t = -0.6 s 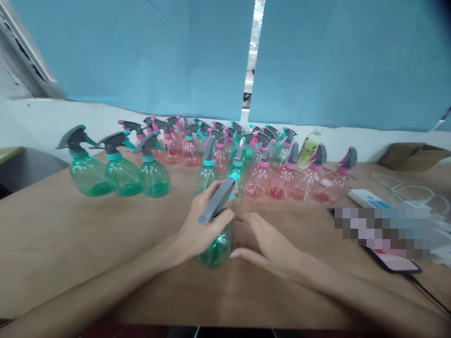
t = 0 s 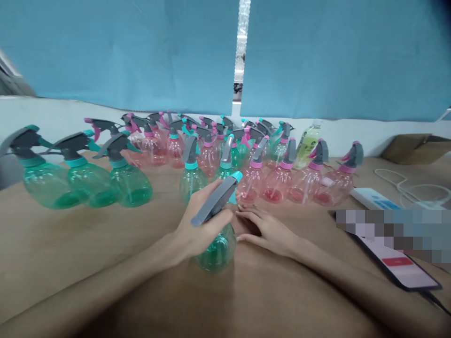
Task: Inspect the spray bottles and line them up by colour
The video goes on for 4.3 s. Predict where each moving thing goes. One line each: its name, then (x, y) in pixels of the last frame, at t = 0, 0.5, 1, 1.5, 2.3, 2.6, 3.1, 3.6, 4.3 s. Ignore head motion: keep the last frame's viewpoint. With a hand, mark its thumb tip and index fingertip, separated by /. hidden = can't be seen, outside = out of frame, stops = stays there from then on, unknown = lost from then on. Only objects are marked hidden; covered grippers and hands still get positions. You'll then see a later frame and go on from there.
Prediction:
left hand: (227, 211)/(227, 208) (230, 211)/(230, 208) (232, 210)/(234, 204) (232, 210)/(235, 201) (233, 211)/(234, 203) (233, 211)/(233, 203) (233, 211)/(232, 204) (234, 208)/(229, 209) (231, 210)/(232, 205)

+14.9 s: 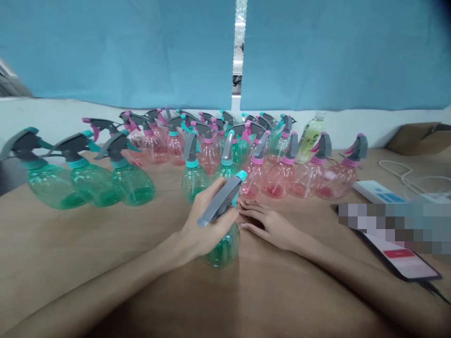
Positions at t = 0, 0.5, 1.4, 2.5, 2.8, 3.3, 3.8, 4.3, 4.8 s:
green spray bottle: (221, 226) (220, 226) (146, 231) (163, 182) (163, 178) stops
green spray bottle: (195, 176) (195, 176) (195, 176) (195, 176) (195, 176) (195, 176) (193, 184) (209, 231) (222, 231)
left hand: (230, 207)/(234, 205) (230, 207)/(237, 193) (152, 196)/(151, 186) (129, 220)/(134, 206) (139, 223)/(146, 211) (167, 227)/(171, 216) (167, 223)/(171, 216) (225, 214)/(213, 181) (235, 202)/(241, 181)
right hand: (244, 228)/(237, 211) (244, 228)/(237, 214) (130, 252)/(147, 199) (150, 186)/(169, 167) (149, 193)/(164, 168) (188, 185)/(203, 165) (180, 190)/(199, 178) (196, 253)/(215, 219) (240, 248)/(239, 213)

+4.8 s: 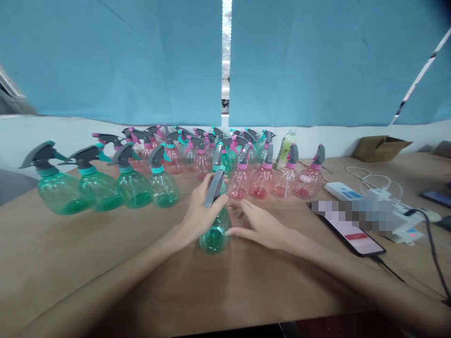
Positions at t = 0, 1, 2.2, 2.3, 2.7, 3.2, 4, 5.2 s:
green spray bottle: (214, 221) (217, 206) stops
right hand: (228, 235)/(228, 208) (234, 225)/(228, 211) stops

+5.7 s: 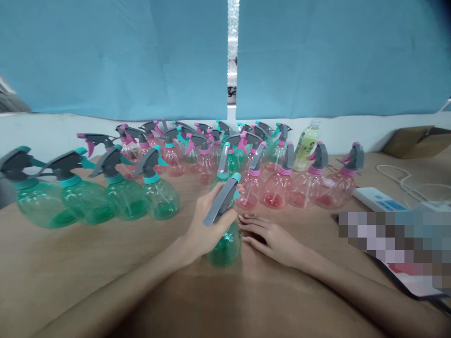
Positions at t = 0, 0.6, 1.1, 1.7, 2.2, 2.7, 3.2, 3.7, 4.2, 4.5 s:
left hand: (234, 209)/(236, 201) (230, 211)/(236, 207) (234, 209)/(237, 199) (237, 212)/(242, 188) (236, 217)/(244, 184) (234, 216)/(241, 194) (233, 217)/(241, 190) (235, 214)/(241, 195) (234, 212)/(239, 194) (234, 209)/(238, 189)

